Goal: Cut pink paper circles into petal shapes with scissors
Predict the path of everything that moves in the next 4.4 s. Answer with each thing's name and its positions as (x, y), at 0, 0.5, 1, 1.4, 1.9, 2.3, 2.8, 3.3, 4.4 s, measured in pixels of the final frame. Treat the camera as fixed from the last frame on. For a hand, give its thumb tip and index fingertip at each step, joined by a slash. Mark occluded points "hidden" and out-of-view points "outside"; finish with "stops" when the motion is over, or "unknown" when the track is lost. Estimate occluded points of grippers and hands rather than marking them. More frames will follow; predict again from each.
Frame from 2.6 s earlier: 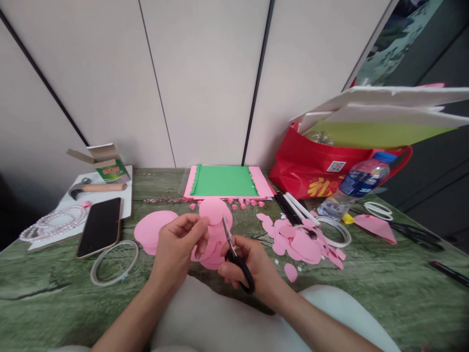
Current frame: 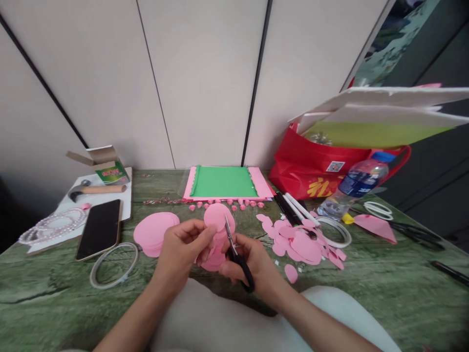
black-handled scissors: (234, 254) (235, 253) (232, 254) (233, 254) (232, 256) (235, 253) (233, 255) (231, 258) (246, 235)
pink paper circle: (218, 220) (218, 218) (218, 222) (217, 222) (217, 221) (219, 221) (215, 220) (217, 225) (224, 240)
left hand: (217, 228)/(213, 241) (217, 225)/(214, 240) (222, 231)/(214, 252) (219, 228)/(212, 249) (215, 225)/(211, 247) (216, 227)/(213, 246) (208, 221)/(208, 234) (216, 228)/(212, 250) (221, 236)/(214, 254)
right hand: (214, 273)/(227, 256) (216, 270)/(226, 257) (212, 277)/(223, 256) (215, 273)/(224, 258) (213, 273)/(222, 259) (215, 272)/(225, 253) (214, 273)/(225, 258) (212, 275)/(223, 260) (231, 230)/(236, 234)

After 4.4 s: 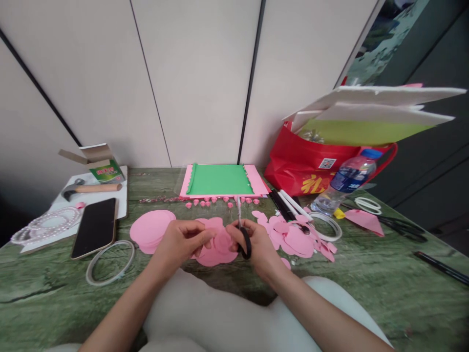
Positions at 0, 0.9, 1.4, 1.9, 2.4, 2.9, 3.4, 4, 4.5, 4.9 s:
black-handled scissors: (241, 230) (290, 206) (232, 240) (237, 236) (238, 227) (246, 221) (242, 226) (225, 251) (231, 246) (227, 250)
pink paper circle: (152, 228) (152, 228) (155, 229) (156, 228) (200, 210) (219, 219) (217, 218) (205, 200) (210, 208) (208, 207)
left hand: (217, 231)/(209, 249) (162, 230)/(158, 226) (154, 225)/(156, 228) (163, 225)/(156, 229) (193, 207)/(189, 210) (220, 235)/(220, 243) (219, 232)/(219, 253) (211, 218)/(209, 244) (217, 227)/(212, 244) (216, 225)/(212, 243)
right hand: (226, 225)/(232, 230) (278, 196)/(289, 192) (224, 248)/(225, 241) (222, 239)/(226, 230) (223, 231)/(226, 220) (228, 224)/(235, 221) (225, 231)/(233, 227) (208, 276)/(210, 253) (213, 266)/(220, 242) (211, 277)/(217, 248)

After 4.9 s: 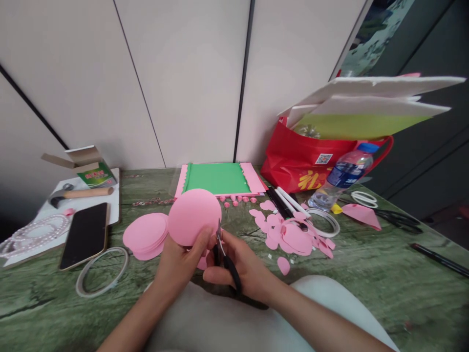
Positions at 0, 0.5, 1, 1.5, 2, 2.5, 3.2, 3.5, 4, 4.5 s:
left hand: (210, 229)/(207, 249) (210, 233)/(210, 246) (209, 233)/(212, 244) (212, 233)/(212, 247) (215, 234)/(217, 244) (212, 231)/(209, 254) (215, 238)/(213, 252) (213, 238)/(206, 260) (211, 232)/(204, 260) (212, 234)/(201, 256)
right hand: (205, 289)/(212, 254) (205, 279)/(212, 252) (208, 272)/(213, 253) (203, 270)/(215, 255) (203, 274)/(220, 249) (205, 269)/(219, 254) (206, 272)/(217, 251) (208, 266)/(220, 255) (208, 265)/(219, 257) (205, 269)/(215, 261)

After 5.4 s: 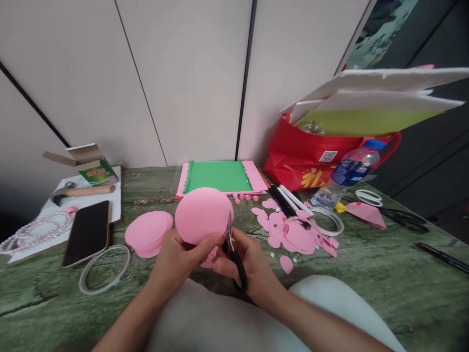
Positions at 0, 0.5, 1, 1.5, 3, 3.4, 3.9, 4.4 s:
left hand: (219, 236)/(208, 254) (216, 236)/(202, 257) (215, 231)/(205, 257) (217, 236)/(204, 257) (216, 234)/(202, 255) (216, 235)/(203, 256) (215, 233)/(199, 255) (210, 228)/(203, 246)

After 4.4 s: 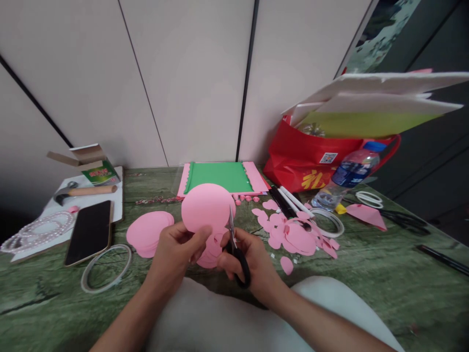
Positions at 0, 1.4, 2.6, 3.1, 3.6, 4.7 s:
black-handled scissors: (234, 246) (233, 248) (227, 254) (228, 252) stops
pink paper circle: (208, 209) (207, 214) (201, 219) (203, 222) (204, 221) (207, 219)
left hand: (212, 228)/(204, 246) (215, 233)/(201, 253) (216, 230)/(211, 255) (217, 238)/(203, 256) (216, 238)/(205, 253) (216, 236)/(206, 254)
right hand: (212, 261)/(223, 249) (211, 268)/(224, 245) (205, 272)/(218, 254) (207, 271)/(217, 243) stops

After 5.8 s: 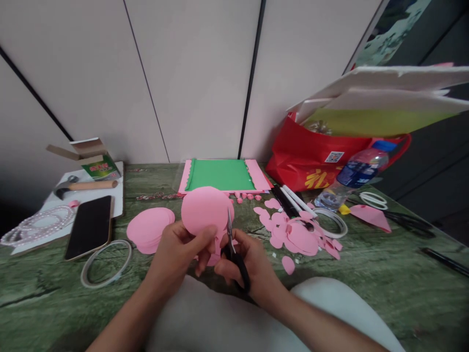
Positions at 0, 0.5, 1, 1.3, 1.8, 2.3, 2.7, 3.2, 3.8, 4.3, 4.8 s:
left hand: (217, 228)/(211, 248) (219, 233)/(207, 253) (219, 234)/(209, 248) (218, 233)/(208, 248) (215, 228)/(208, 244) (218, 234)/(206, 251) (219, 233)/(205, 251) (217, 231)/(204, 250) (217, 234)/(203, 254) (218, 233)/(205, 252) (213, 228)/(206, 244)
right hand: (210, 271)/(224, 252) (213, 268)/(222, 240) (215, 267)/(224, 244) (212, 274)/(225, 247) (211, 268)/(225, 249) (210, 270)/(223, 245) (214, 266)/(221, 242) (210, 271)/(224, 249) stops

